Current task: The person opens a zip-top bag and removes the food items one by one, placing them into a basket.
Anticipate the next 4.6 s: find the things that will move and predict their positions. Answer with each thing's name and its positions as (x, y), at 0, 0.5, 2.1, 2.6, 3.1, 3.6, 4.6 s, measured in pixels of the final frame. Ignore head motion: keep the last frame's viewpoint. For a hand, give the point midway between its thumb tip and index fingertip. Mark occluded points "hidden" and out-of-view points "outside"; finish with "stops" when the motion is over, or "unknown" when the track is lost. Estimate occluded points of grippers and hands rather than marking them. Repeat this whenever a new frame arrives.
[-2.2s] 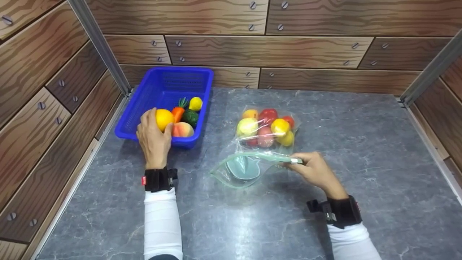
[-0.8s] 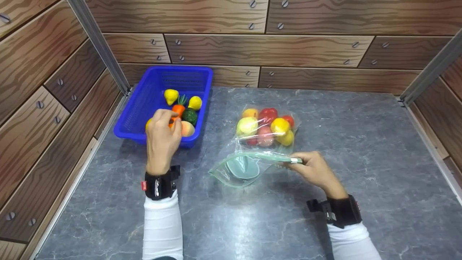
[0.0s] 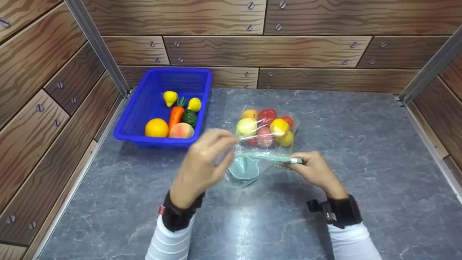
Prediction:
pale green cabbage: (246, 128) (246, 128) (246, 128) (246, 126) (245, 126) (246, 131) (251, 147)
left hand: (243, 149) (269, 171) unknown

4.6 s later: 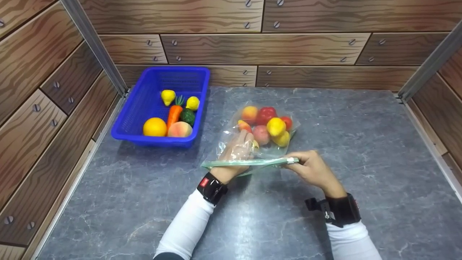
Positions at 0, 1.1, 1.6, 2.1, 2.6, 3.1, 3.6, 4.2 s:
pale green cabbage: (250, 146) (248, 156) (248, 159) (248, 162) (247, 166) (249, 168) (251, 171) (254, 172)

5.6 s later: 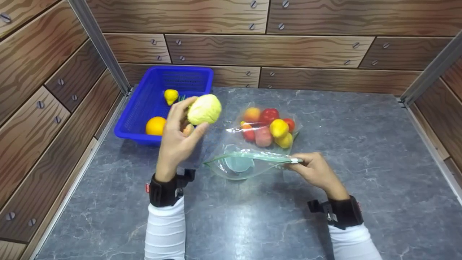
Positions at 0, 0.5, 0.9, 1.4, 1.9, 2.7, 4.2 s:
pale green cabbage: (204, 110) (184, 105) (175, 109) (166, 115) (167, 117) (179, 110) (179, 110)
left hand: (211, 116) (191, 110) (183, 113) (175, 118) (173, 121) (198, 122) (260, 173)

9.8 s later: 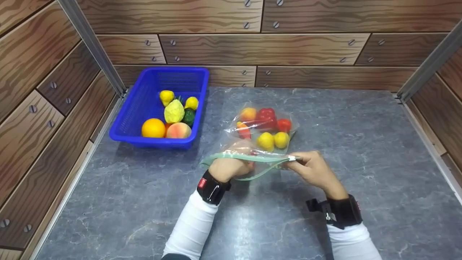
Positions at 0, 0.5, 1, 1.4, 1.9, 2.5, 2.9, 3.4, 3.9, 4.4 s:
pinkish-red peach: (248, 160) (249, 164) (248, 166) (248, 168) (250, 167) (245, 145) (224, 120) (192, 105) (171, 103) (153, 110)
left hand: (259, 162) (254, 172) (254, 171) (256, 171) (266, 169) (256, 146) (231, 122) (199, 109) (181, 107) (164, 113)

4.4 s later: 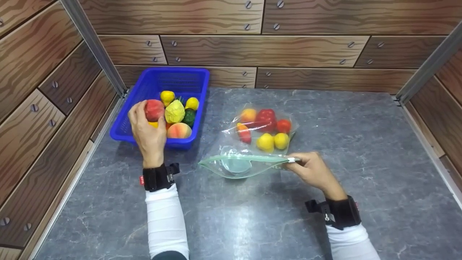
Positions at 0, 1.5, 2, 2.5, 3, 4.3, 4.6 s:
left hand: (165, 113) (184, 120) (221, 127) (258, 165) (266, 178) (257, 179) (262, 167)

